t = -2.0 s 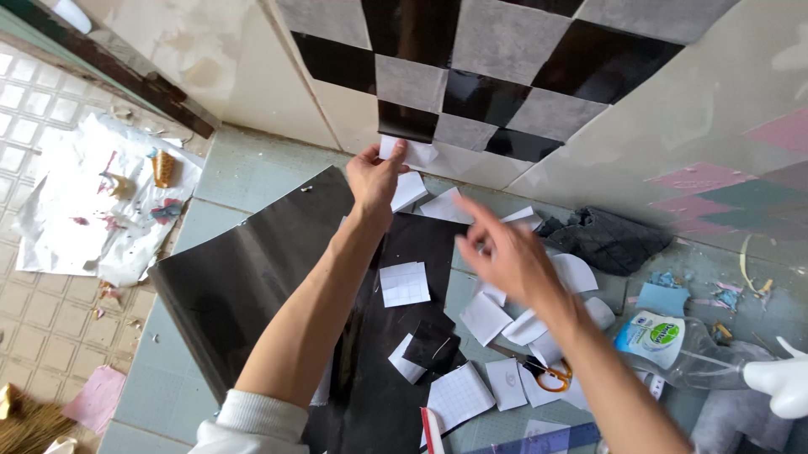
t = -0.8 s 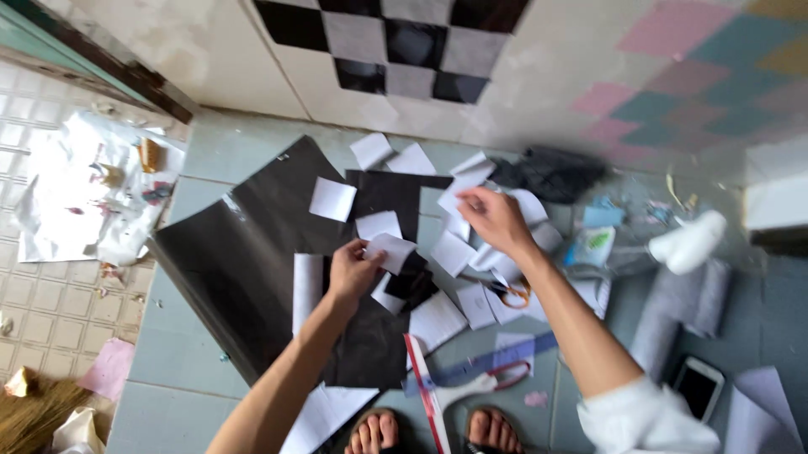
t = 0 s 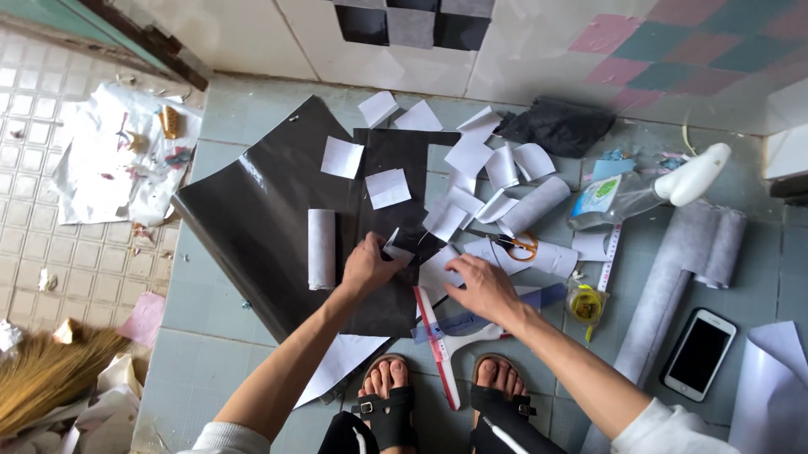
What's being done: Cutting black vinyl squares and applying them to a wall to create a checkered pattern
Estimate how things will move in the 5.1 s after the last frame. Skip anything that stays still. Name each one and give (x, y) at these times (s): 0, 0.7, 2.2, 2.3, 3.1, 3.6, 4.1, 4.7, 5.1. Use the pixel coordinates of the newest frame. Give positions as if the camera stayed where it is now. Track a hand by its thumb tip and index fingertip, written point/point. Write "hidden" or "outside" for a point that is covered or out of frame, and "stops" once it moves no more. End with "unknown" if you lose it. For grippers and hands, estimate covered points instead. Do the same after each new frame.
small grey vinyl square: (398, 251) (366, 190) (314, 20) (314, 22) (317, 23) (323, 29) (321, 28) (417, 232) (468, 282)
left hand: (406, 263)/(382, 246) (357, 200)/(353, 168) (299, 17)/(300, 15) (300, 26)/(304, 28) (311, 36)/(313, 43) (315, 36)/(316, 43) (311, 36)/(315, 42) (411, 242)/(408, 239) (338, 245)/(310, 231)
right hand: (446, 289)/(445, 275) (431, 253)/(434, 243) (334, 33)/(340, 44) (331, 37)/(338, 39) (332, 23)/(340, 28) (360, 50)/(364, 47) (361, 63)/(365, 61) (421, 238)/(422, 232) (473, 280)/(466, 261)

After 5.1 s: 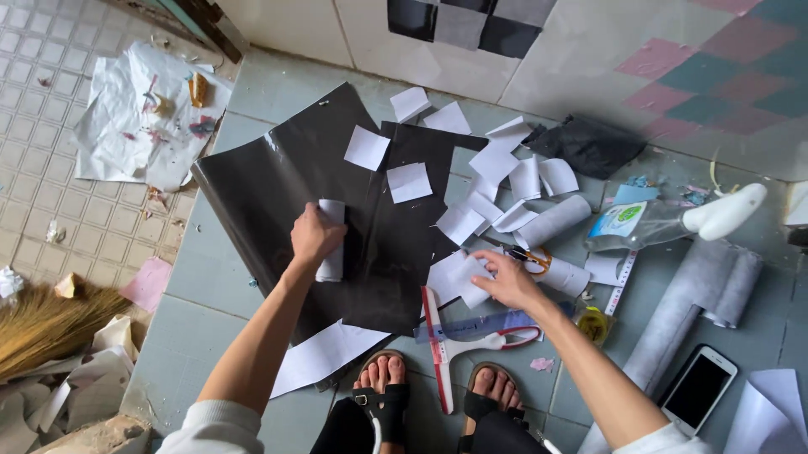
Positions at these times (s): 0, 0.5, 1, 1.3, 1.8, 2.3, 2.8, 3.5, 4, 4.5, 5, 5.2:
small grey vinyl square: (472, 280) (474, 298) stops
short grey vinyl roll: (331, 241) (387, 258) (409, 257) (394, 246) (419, 243) (401, 257) (411, 250) (430, 239) (437, 237) (454, 256) (446, 257) (444, 253)
white paper template square: (494, 163) (494, 163) (494, 163) (482, 163) (469, 199) (479, 79) (494, 52) (449, 215) (450, 210) (453, 216) (458, 218) (459, 219)
left hand: (347, 227)/(321, 210) (409, 233)/(397, 233) (420, 241)/(412, 232) (419, 227)/(407, 229) (435, 226)/(425, 230) (418, 244)/(404, 247) (418, 239)/(411, 242) (447, 206)/(446, 206) (436, 217)/(429, 220) (440, 213)/(450, 220) stops
right hand: (477, 279)/(473, 259) (474, 250)/(468, 238) (464, 235)/(461, 224) (480, 190)/(491, 155) (469, 202)/(475, 214) (492, 81)/(502, 83) (509, 56)/(516, 56) (466, 218)/(479, 222) (466, 225)/(477, 182) (471, 214)/(469, 198) (476, 186)/(484, 210) (476, 187)/(487, 215)

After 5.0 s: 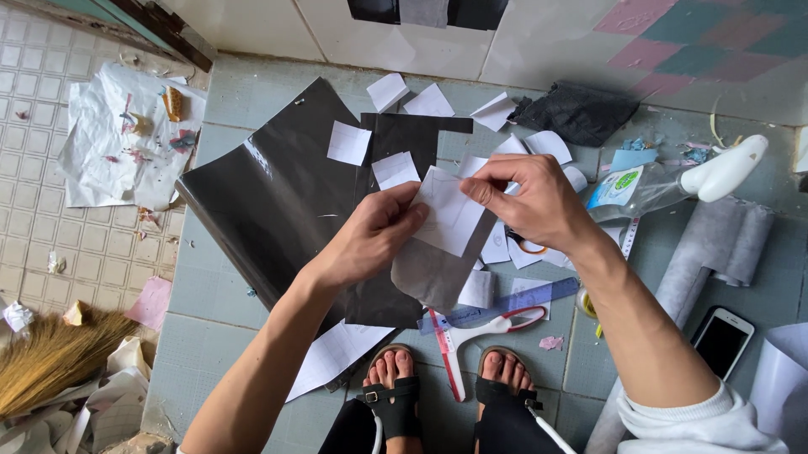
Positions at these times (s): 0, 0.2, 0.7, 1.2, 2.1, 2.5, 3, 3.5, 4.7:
short grey vinyl roll: (436, 259) (433, 255) (436, 265) (479, 309) (509, 288) (508, 271) (460, 173) (472, 164) (477, 162)
white paper template square: (448, 212) (449, 213) (443, 216) (451, 279) (472, 290) (449, 295) (404, 192) (419, 195) (427, 196)
left hand: (423, 211)/(433, 226) (425, 216)/(436, 224) (430, 206)/(438, 206) (436, 260)/(439, 258) (479, 298)/(507, 287) (450, 310)/(489, 292) (433, 195)/(428, 148) (442, 197)/(428, 149) (449, 204)/(446, 149)
right hand: (460, 180)/(472, 204) (459, 181)/(475, 209) (468, 192)/(471, 203) (447, 239)/(469, 247) (446, 246)/(458, 256) (500, 208)/(510, 207) (514, 180)/(500, 229) (458, 221)/(456, 200) (460, 211)/(475, 207)

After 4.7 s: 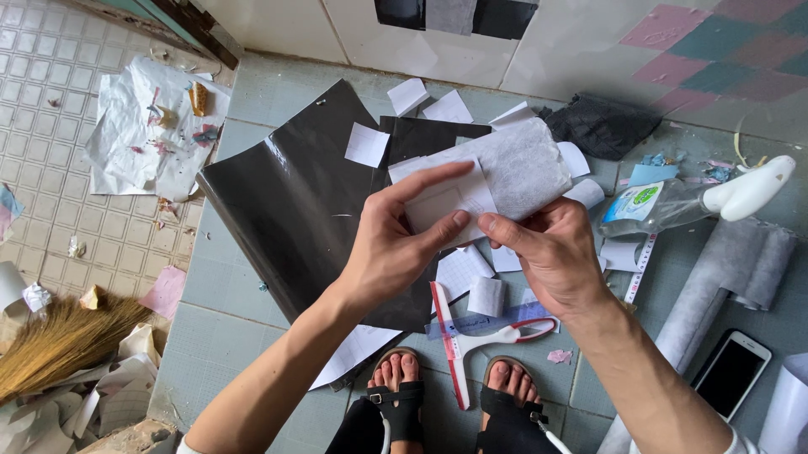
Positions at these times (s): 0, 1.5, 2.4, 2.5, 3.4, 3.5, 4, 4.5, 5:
short grey vinyl roll: (499, 174) (470, 153) (444, 128) (448, 123) (480, 151) (484, 157) (495, 165) (506, 178) (508, 177)
white paper template square: (448, 206) (435, 205) (401, 178) (403, 175) (426, 191) (430, 198) (438, 202) (446, 209) (446, 208)
orange-handled scissors: (540, 249) (540, 249) (533, 266) (530, 250) (499, 267) (498, 264) (637, 204) (640, 198) (647, 199)
left hand: (469, 214)/(469, 160) (452, 212)/(452, 167) (422, 191)/(410, 132) (424, 191)/(411, 127) (446, 210)/(446, 152) (451, 214)/(454, 156) (458, 222)/(466, 161) (470, 228)/(480, 173) (469, 225)/(481, 174)
right hand: (478, 221)/(493, 218) (542, 184)/(527, 196) (532, 278)/(530, 269) (523, 290)/(525, 276) (510, 316)/(482, 305) (500, 307)/(485, 309) (558, 224)/(569, 182) (544, 207)/(591, 200) (546, 206)/(593, 201)

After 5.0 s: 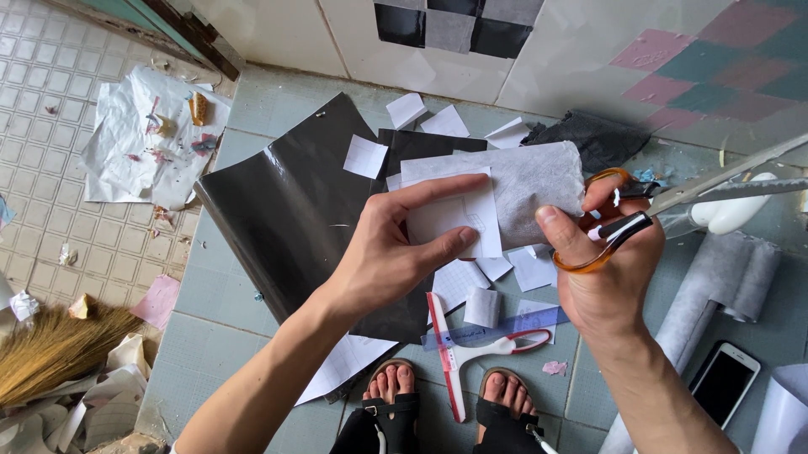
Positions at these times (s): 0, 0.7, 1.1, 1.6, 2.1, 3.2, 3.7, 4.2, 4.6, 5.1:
short grey vinyl roll: (511, 187) (500, 172) (485, 154) (483, 159) (488, 166) (477, 153) (477, 152) (489, 158) (493, 163) (490, 151)
white paper template square: (452, 216) (448, 209) (436, 198) (432, 200) (430, 203) (428, 198) (428, 197) (441, 211) (448, 221) (447, 221)
orange-handled scissors: (646, 207) (641, 218) (557, 237) (483, 286) (486, 283) (490, 284) (490, 283) (496, 274) stops
left hand: (475, 232)/(485, 183) (466, 226)/(478, 174) (455, 214)/(461, 161) (455, 217)/(459, 163) (453, 220)/(464, 168) (443, 221)/(451, 140) (443, 220)/(448, 140) (459, 232)/(468, 152) (467, 242)/(477, 159) (470, 245)/(474, 154)
right hand: (547, 215)/(592, 210) (535, 229)/(578, 214) (526, 241)/(509, 251) (459, 327)/(453, 327) (472, 328)/(480, 335) (469, 313)/(493, 351) (467, 308)/(495, 351) (473, 302)/(497, 348) (478, 306)/(499, 349) (478, 302)/(502, 353)

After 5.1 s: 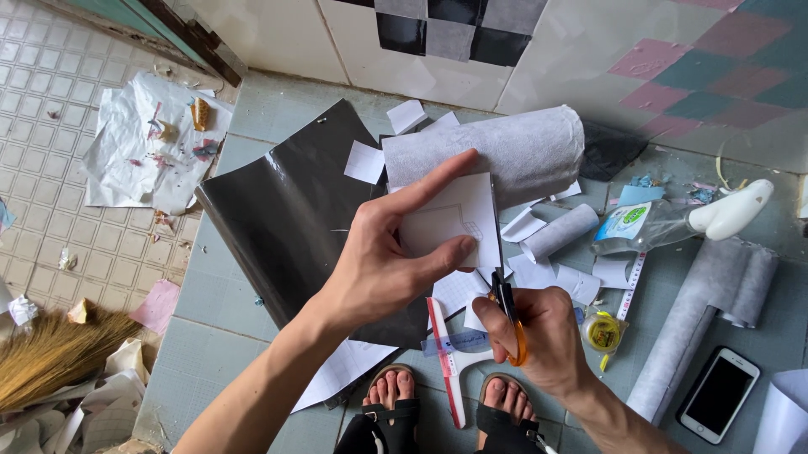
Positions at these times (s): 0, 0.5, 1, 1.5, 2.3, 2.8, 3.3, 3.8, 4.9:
short grey vinyl roll: (490, 155) (500, 159) (502, 164) (506, 167) (515, 161) (519, 163) (525, 162) (469, 116) (477, 198)
white paper template square: (448, 223) (458, 231) (461, 237) (464, 243) (471, 252) (475, 254) (477, 257) (436, 217) (432, 255)
orange-handled scissors: (501, 279) (507, 282) (510, 280) (513, 282) (521, 282) (524, 284) (524, 286) (507, 294) (547, 292)
left hand: (470, 246)/(474, 157) (477, 253)/(484, 163) (480, 257)/(489, 169) (484, 262)/(494, 175) (490, 271)/(506, 184) (495, 275)/(511, 187) (497, 278)/(510, 189) (457, 241)/(454, 146) (435, 283)/(479, 193)
right hand: (478, 304)/(501, 355) (480, 300)/(501, 352) (482, 296)/(502, 346) (484, 297)/(504, 349) (487, 297)/(508, 342) (488, 296)/(501, 335) (490, 293)/(497, 335) (481, 317)/(486, 331) (539, 335)/(578, 342)

